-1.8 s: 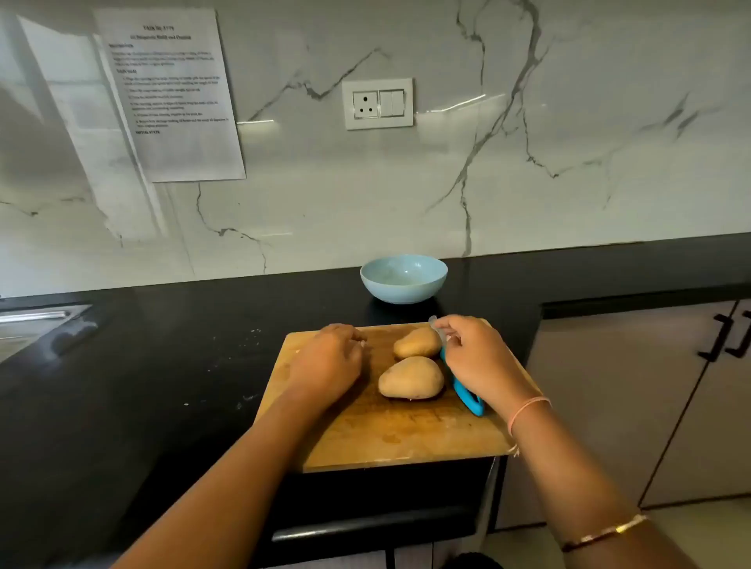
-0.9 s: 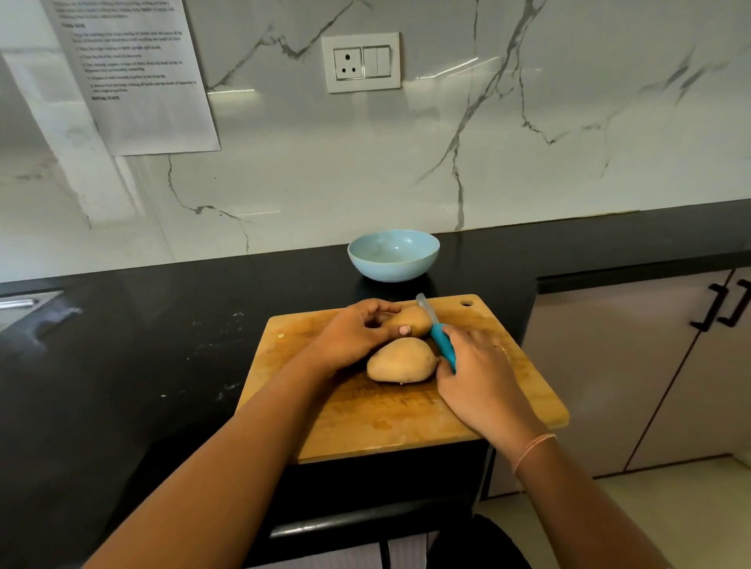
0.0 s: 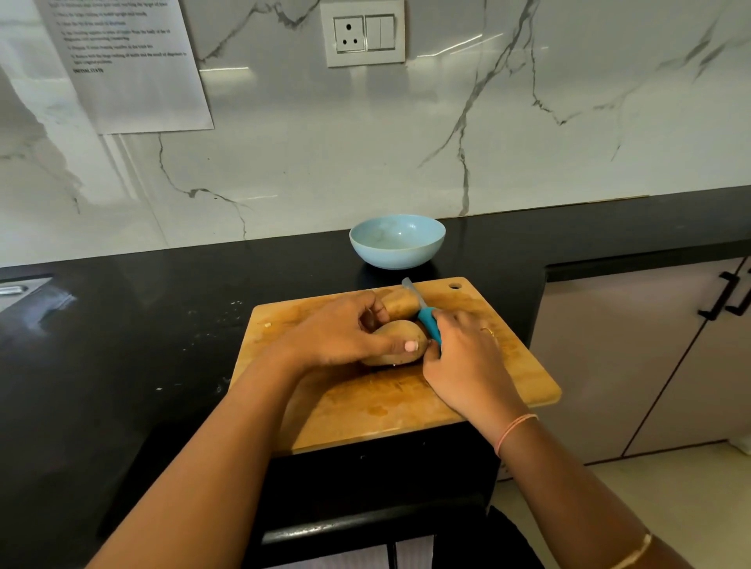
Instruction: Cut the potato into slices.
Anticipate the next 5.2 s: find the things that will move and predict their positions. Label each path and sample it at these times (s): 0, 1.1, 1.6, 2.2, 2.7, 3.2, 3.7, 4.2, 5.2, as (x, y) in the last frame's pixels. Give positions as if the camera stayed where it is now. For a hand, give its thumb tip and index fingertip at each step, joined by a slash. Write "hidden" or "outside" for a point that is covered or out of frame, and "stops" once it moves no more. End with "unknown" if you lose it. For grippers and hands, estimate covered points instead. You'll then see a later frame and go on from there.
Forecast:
knife with blue handle: (428, 319) (434, 320) (449, 308) (460, 312) (446, 323) (443, 324) (435, 311) (433, 323) (439, 320)
larger potato: (394, 343) (314, 316) (305, 317) stops
left hand: (414, 338)/(391, 326) (335, 334)/(318, 294) (409, 318)/(399, 275) (416, 325)/(399, 286) stops
right hand: (425, 335)/(429, 303) (436, 325)/(442, 293) (461, 309)/(456, 297) (454, 306)/(439, 317) (437, 316)/(434, 318) (436, 320)/(435, 323) (430, 314)/(437, 306) (424, 331)/(434, 347) (428, 319)/(430, 317)

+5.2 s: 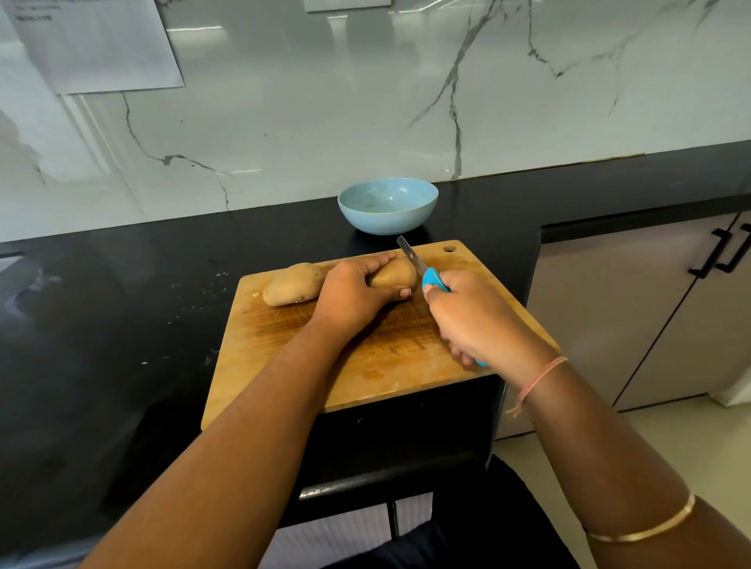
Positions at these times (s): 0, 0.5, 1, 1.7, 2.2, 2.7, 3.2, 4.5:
knife with blue handle: (434, 282) (436, 285) (427, 284) (456, 284) (441, 293) (440, 292) (440, 294) (468, 300)
right hand: (423, 281)/(424, 280) (432, 293)/(433, 284) (422, 290)/(437, 313) (449, 284)/(445, 283) (433, 292)/(433, 285) (431, 290)/(432, 276) (430, 292)/(430, 283) (469, 308)/(468, 306)

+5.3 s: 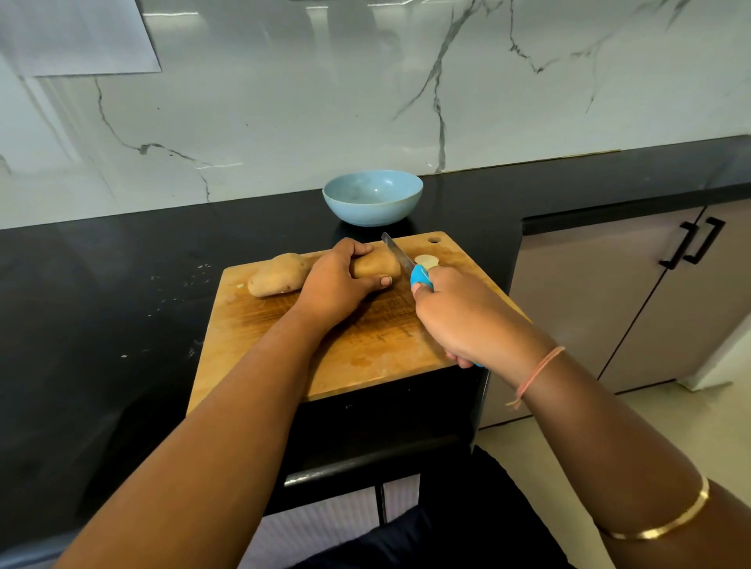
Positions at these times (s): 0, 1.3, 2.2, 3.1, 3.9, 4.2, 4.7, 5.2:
knife with blue handle: (420, 277) (433, 300) (409, 267) (429, 303) (401, 269) (394, 264) (402, 285) (428, 285)
right hand: (413, 279)/(415, 288) (432, 314)/(431, 303) (407, 283)/(409, 280) (429, 325)/(432, 321) (399, 287)/(405, 283) (405, 299)/(401, 296) (408, 309)/(405, 302) (428, 302)/(446, 327)

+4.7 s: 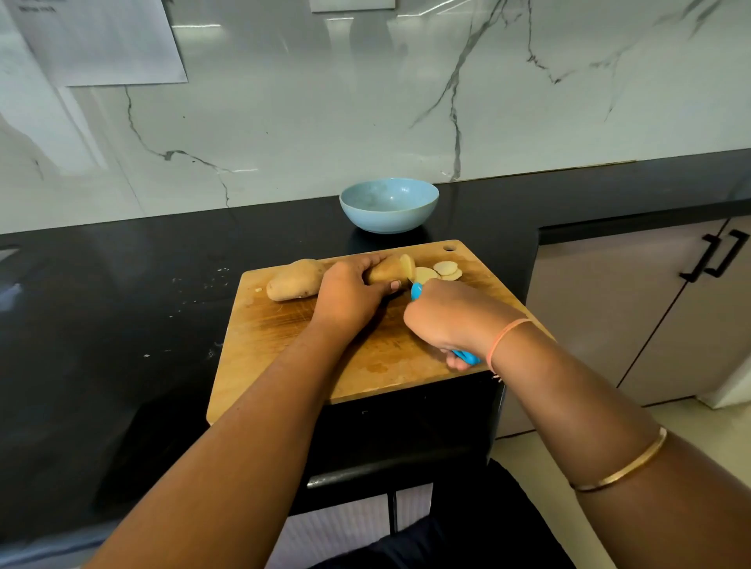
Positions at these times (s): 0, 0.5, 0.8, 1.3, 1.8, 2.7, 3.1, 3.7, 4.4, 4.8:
knife with blue handle: (418, 292) (445, 292) (427, 282) (411, 271) (406, 267) (415, 285) (415, 289) (414, 295) (447, 301) (441, 280)
right hand: (424, 316)/(421, 309) (445, 309)/(463, 335) (413, 283)/(423, 288) (411, 295)/(415, 304) (402, 284)/(410, 272) (414, 301)/(422, 300) unknown

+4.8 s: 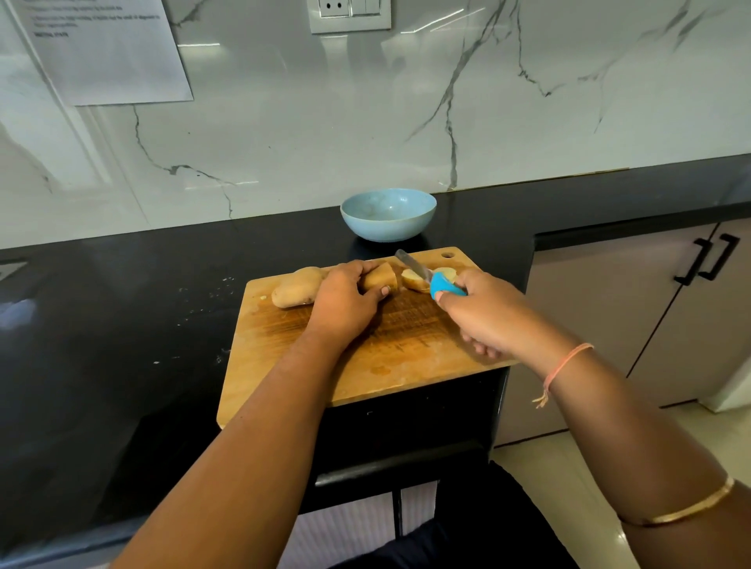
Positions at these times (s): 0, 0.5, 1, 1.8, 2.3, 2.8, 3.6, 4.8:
knife with blue handle: (441, 285) (415, 297) (413, 295) (429, 289) (415, 292) (411, 297) (430, 307) (415, 300)
left hand: (387, 283)/(377, 255) (389, 282)/(373, 257) (389, 282)/(374, 259) (389, 282)/(376, 257) (388, 284)/(373, 257) (389, 283)/(374, 258) (381, 267)/(367, 254) (384, 276)/(367, 255)
right hand: (435, 288)/(440, 295) (407, 304)/(414, 294) (403, 302)/(415, 294) (422, 299)/(427, 302) (403, 297)/(416, 300) (408, 315)/(417, 303) (430, 325)/(437, 319) (400, 306)/(417, 310)

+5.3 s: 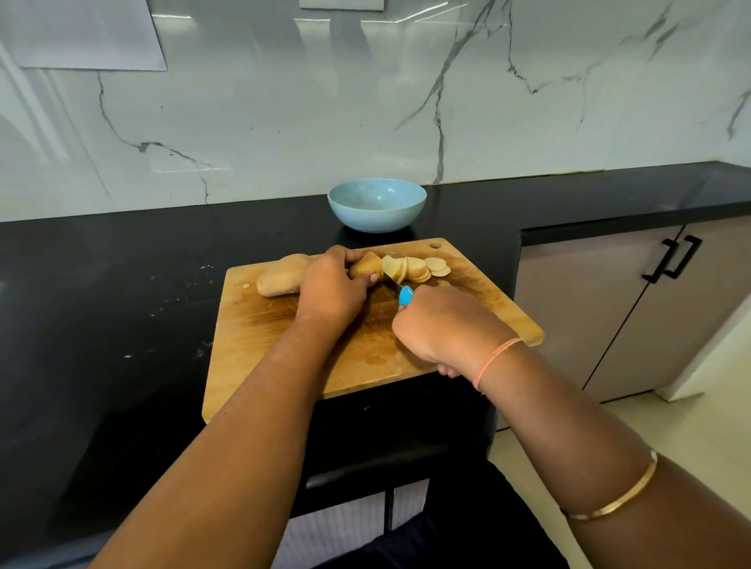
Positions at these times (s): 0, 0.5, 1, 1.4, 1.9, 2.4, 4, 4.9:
knife with blue handle: (406, 296) (405, 292) (422, 281) (425, 273) (409, 286) (392, 267) (392, 282) (437, 294)
right hand: (401, 308)/(412, 314) (402, 304)/(417, 312) (423, 290)/(432, 298) (418, 282)/(428, 294) (394, 290)/(407, 292) (396, 280)/(400, 262) (396, 303)/(404, 305) (438, 311)/(447, 316)

